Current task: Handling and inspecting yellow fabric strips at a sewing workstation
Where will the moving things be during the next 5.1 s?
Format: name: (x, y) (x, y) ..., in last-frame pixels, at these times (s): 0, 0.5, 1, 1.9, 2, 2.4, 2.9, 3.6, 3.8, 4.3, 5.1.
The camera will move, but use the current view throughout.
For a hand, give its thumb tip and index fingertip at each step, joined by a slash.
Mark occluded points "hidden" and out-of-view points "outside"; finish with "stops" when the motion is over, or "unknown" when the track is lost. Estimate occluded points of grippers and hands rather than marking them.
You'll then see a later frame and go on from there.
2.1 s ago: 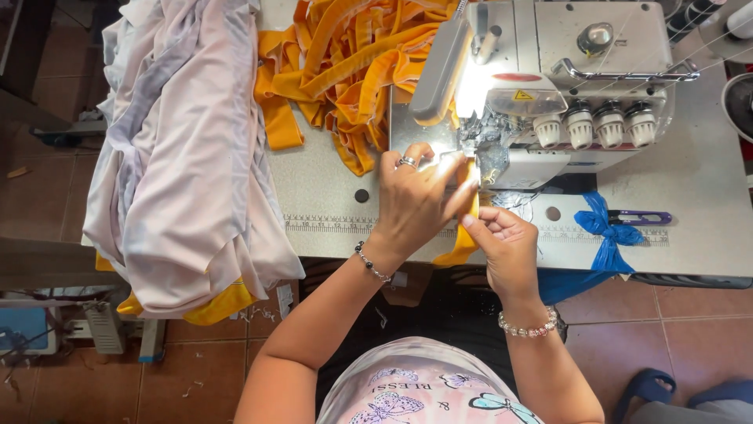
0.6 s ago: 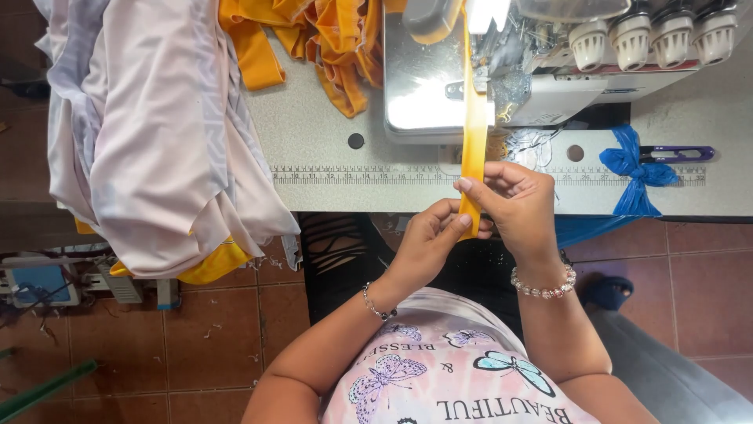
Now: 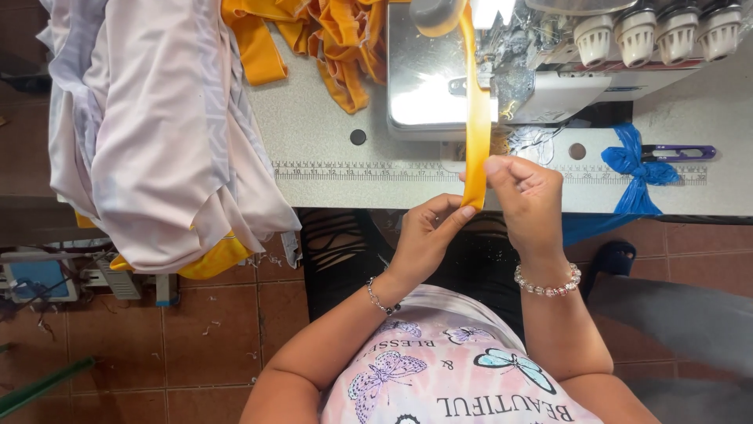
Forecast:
yellow fabric strip: (476, 153) (479, 157) (477, 154) (474, 150) (474, 151) (477, 156) (479, 155) (480, 154) (479, 151) (477, 143) (474, 79)
left hand: (473, 206)/(478, 205) (478, 207)/(480, 199) (473, 208)/(480, 209) (475, 210)/(483, 207) (473, 210)/(485, 208) (481, 219)/(490, 215) (480, 211)/(481, 203) (479, 220)/(475, 212) (481, 218)/(475, 210) (474, 204)/(484, 207) (489, 169)/(497, 134)
right hand: (480, 158)/(471, 157) (462, 171)/(467, 165) (469, 176)/(465, 180) (513, 157)/(476, 171) (503, 159)/(464, 177) (458, 191)/(461, 188) (458, 173)/(463, 172) (460, 180)/(464, 178) (460, 177)/(466, 173) (504, 155)/(484, 166) (486, 143)/(487, 134)

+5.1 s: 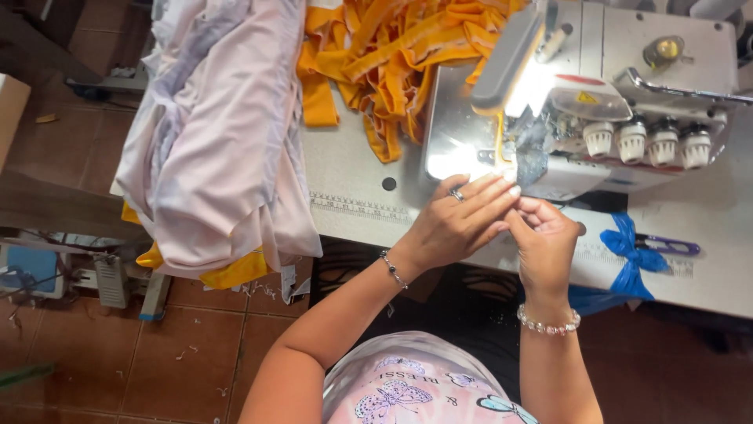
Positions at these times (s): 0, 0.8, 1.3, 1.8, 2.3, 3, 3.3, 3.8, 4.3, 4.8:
yellow fabric strip: (318, 94) (419, 257) (428, 252) (426, 247) (482, 280) (455, 261) (457, 263) (468, 254) (488, 241) (497, 224)
left hand: (507, 223)/(517, 195) (442, 283)/(454, 286) (391, 235)/(393, 227) (351, 211)/(355, 207) (488, 297)/(477, 269) (469, 252)/(457, 242) (472, 247)/(467, 234) (469, 229)/(460, 202) (499, 204)/(494, 176) (514, 173)/(516, 136)
right hand: (503, 204)/(505, 197) (450, 239)/(421, 238) (456, 277)/(459, 265) (484, 277)/(485, 267) (475, 281)/(492, 293) (457, 263)/(455, 271) (441, 272)/(446, 270) (458, 270)/(460, 272) (481, 256)/(483, 253) (486, 236)/(482, 235)

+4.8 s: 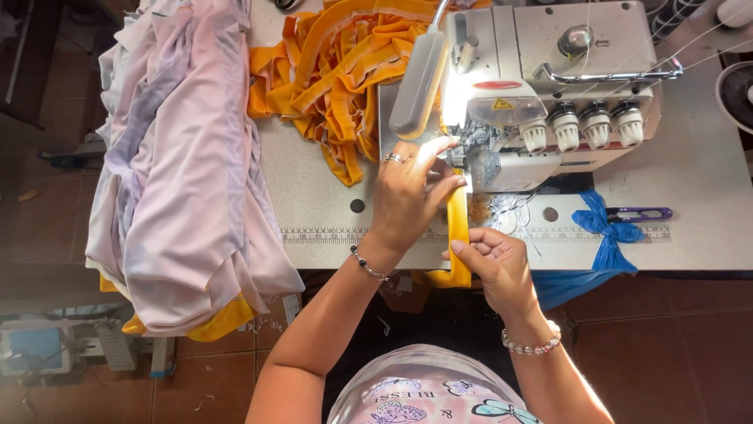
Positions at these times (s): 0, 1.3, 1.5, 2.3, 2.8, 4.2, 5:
yellow fabric strip: (458, 230) (455, 219) stops
left hand: (462, 178)/(455, 144) (458, 268)/(460, 265) (461, 273)/(464, 271) (464, 266)/(466, 259) (459, 276)/(463, 275) (465, 274)/(471, 276) (466, 271)/(463, 263)
right hand: (453, 242)/(451, 240) (478, 216)/(458, 230) (461, 240)/(447, 249) (442, 227)/(446, 230) (445, 248)/(445, 249) (442, 240)/(448, 244) (446, 234)/(450, 234)

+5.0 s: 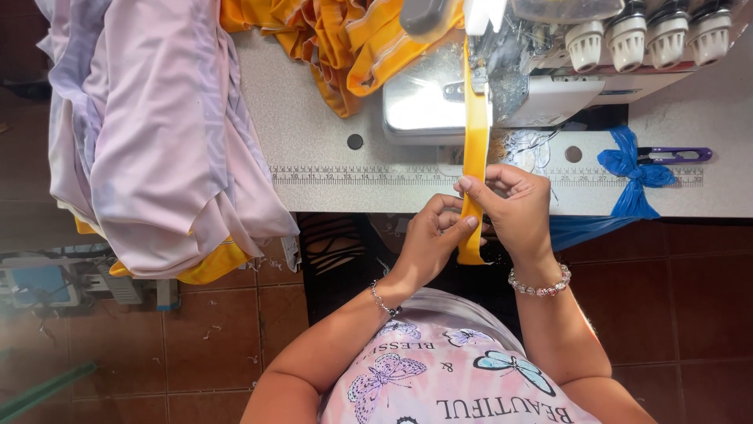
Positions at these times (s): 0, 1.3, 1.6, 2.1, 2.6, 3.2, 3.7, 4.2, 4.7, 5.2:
yellow fabric strip: (475, 155) (472, 145) (476, 138) (475, 79) hidden hidden hidden hidden hidden hidden
yellow fabric strip: hidden hidden hidden outside outside (297, 174) (402, 203) (462, 239) (451, 232) (463, 233)
left hand: (480, 219)/(475, 209) (470, 209)/(478, 210) (472, 206)/(459, 191) (500, 165)/(502, 116) (246, 58)/(248, 7) (288, 131)/(306, 114) (337, 179)/(363, 176) (459, 240)/(453, 189) (449, 215)/(447, 216) (455, 231)/(458, 217)
right hand: (460, 177)/(464, 177) (484, 178)/(475, 189) (463, 193)/(471, 181) (484, 151)/(485, 136) (503, 181)/(505, 168) (425, 234)/(436, 161) (477, 221)/(467, 217) (475, 231)/(455, 230) (462, 227)/(451, 230) (466, 214)/(463, 214)

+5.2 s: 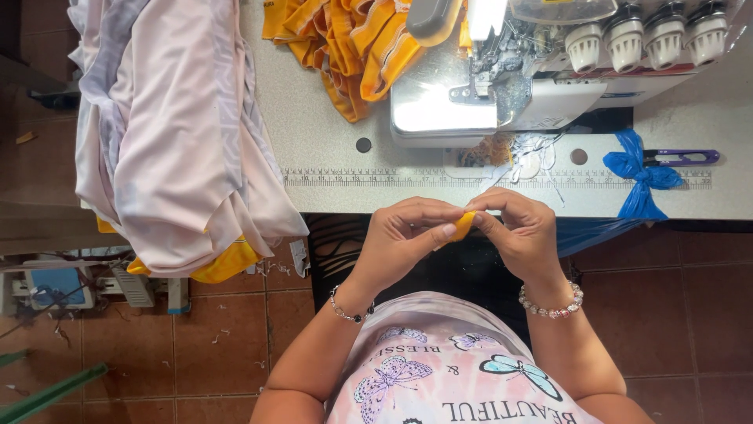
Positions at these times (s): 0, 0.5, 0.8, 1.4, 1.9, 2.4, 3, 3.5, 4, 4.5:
yellow fabric strip: (462, 224) (452, 213) (450, 220) (460, 201) (477, 187) (486, 161) (490, 157) (477, 171) (473, 168) (474, 159)
left hand: (457, 228)/(461, 214) (444, 204)/(442, 211) (461, 231)/(454, 214) (453, 171)/(450, 167) (466, 132)/(469, 124) (480, 96)/(476, 94) (486, 123)/(483, 97) (476, 231)/(489, 227) (466, 232)/(483, 233) (477, 212)/(493, 208)
right hand: (469, 212)/(466, 212) (446, 235)/(454, 211) (458, 217)/(465, 212) (451, 229)/(457, 217) (472, 195)/(465, 196) (480, 177)/(470, 180) (479, 178)/(480, 172) (487, 167)/(473, 164) (454, 213)/(455, 206) (464, 185)/(466, 182)

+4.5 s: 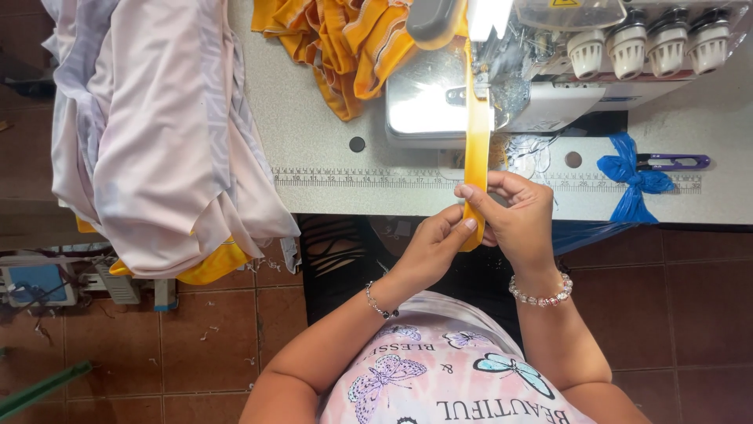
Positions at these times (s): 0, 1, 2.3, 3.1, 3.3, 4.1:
left hand: (476, 217)/(491, 212) (473, 220)/(482, 218) (483, 227)/(494, 227) (477, 227)/(480, 224) (478, 229)/(480, 223) (483, 237)/(479, 233)
right hand: (463, 189)/(465, 186) (510, 167)/(462, 178) (457, 194)/(460, 188) (461, 194)/(463, 191) (460, 191)/(465, 188) (460, 216)/(468, 205)

